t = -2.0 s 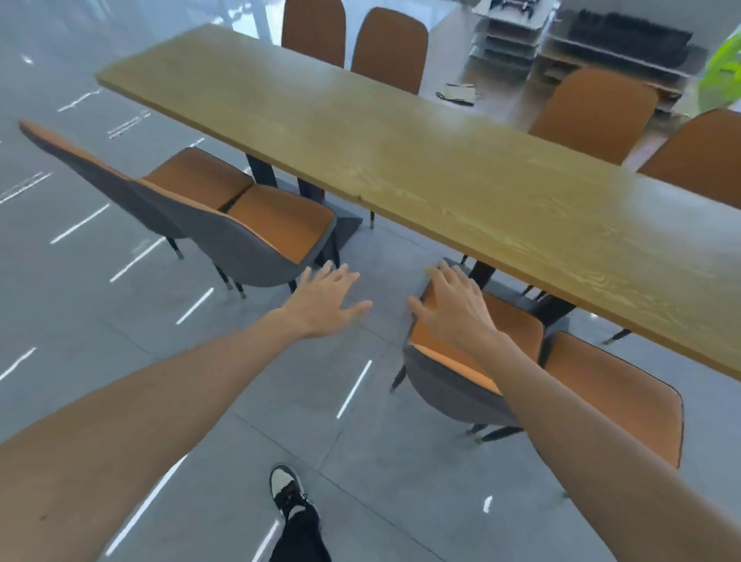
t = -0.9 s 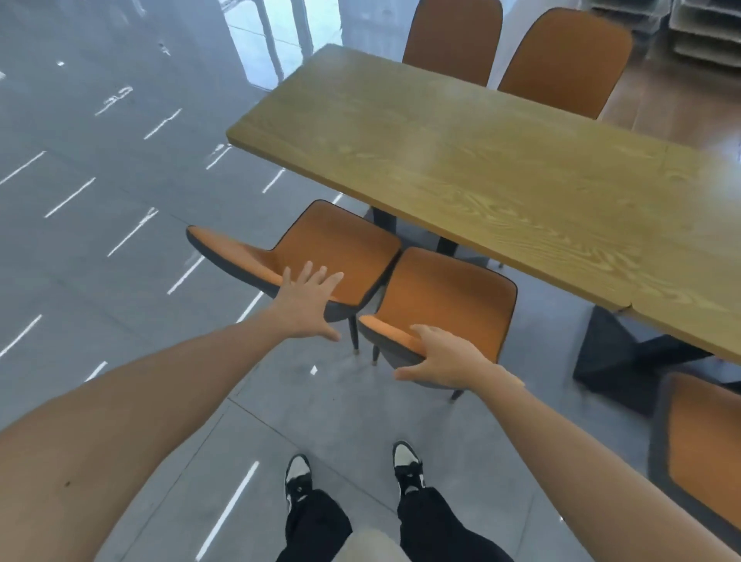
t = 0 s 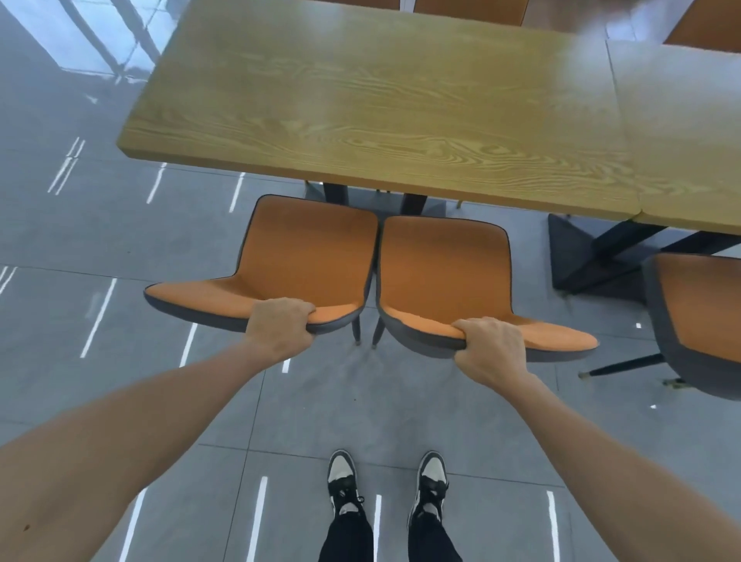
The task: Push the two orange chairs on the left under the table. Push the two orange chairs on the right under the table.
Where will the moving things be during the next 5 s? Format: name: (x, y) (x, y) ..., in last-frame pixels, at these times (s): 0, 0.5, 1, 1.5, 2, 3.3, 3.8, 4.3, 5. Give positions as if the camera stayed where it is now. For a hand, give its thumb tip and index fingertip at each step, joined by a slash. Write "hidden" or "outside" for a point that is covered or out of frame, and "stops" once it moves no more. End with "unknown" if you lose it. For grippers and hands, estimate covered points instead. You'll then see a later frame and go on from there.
orange chair with gray back: (289, 267) (290, 268) (293, 275) (293, 276) (292, 271) (307, 189) stops
orange chair with gray back: (449, 290) (443, 293) (447, 289) (450, 292) (450, 292) (467, 257) stops
left hand: (305, 329)/(305, 326) (309, 328)/(305, 328) (322, 335)/(316, 338) (327, 337)/(319, 338) (329, 337)/(320, 337) (113, 213)/(103, 181) outside/(3, 60) outside outside
right hand: (466, 351)/(456, 343) (442, 358)/(439, 354) (458, 354)/(450, 347) (455, 349)/(447, 343) (447, 350)/(433, 326) (199, 214)/(226, 187) (47, 74)/(82, 58) outside outside

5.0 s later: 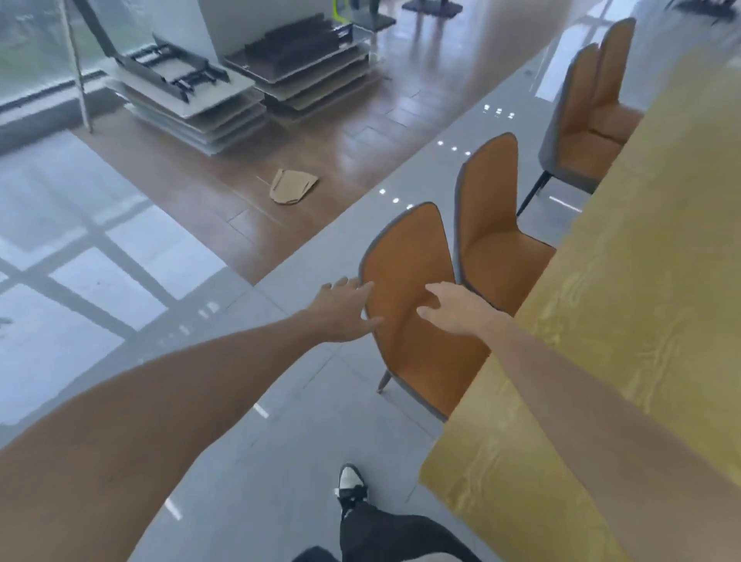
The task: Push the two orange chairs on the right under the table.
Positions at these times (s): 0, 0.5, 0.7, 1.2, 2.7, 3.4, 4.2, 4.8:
orange chair with gray back: (500, 232) (500, 232) (500, 232) (500, 232) (505, 246) (504, 258) (514, 285) (514, 285)
orange chair with gray back: (419, 324) (419, 324) (419, 324) (419, 324) (444, 264) (450, 243) (485, 136) hidden
left hand: (385, 318)/(370, 285) (391, 195)/(410, 173) (401, 175)/(427, 161) (440, 174)/(472, 171) (462, 177)/(462, 180) (463, 179)/(463, 182) (521, 95)/(541, 101) (585, 28)/(610, 22)
right hand: (420, 306)/(429, 283) (445, 204)/(468, 200) (447, 195)/(475, 196) (450, 207)/(478, 228) (397, 216)/(407, 213) (400, 220)/(407, 216) (518, 114)/(535, 131) (590, 37)/(613, 47)

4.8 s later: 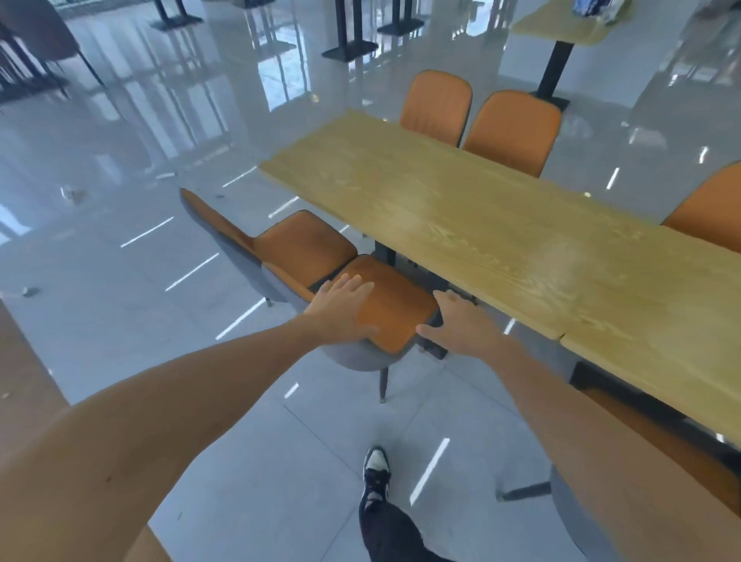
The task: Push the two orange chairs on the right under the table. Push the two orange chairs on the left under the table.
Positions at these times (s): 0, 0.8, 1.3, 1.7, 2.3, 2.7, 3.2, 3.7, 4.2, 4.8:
left hand: (381, 325)/(373, 278) (233, 251)/(254, 225) (217, 235)/(227, 238) (224, 244)/(227, 248) (229, 247)/(228, 247) (230, 248)/(229, 249) (230, 243)/(231, 242) (226, 253)/(228, 251) stops
right hand: (417, 325)/(437, 295) (258, 258)/(291, 261) (288, 295)/(295, 284) (286, 294)/(291, 287) (284, 304)/(289, 290) (279, 306)/(284, 290) (284, 306)/(288, 293) (287, 304)/(290, 294) stops

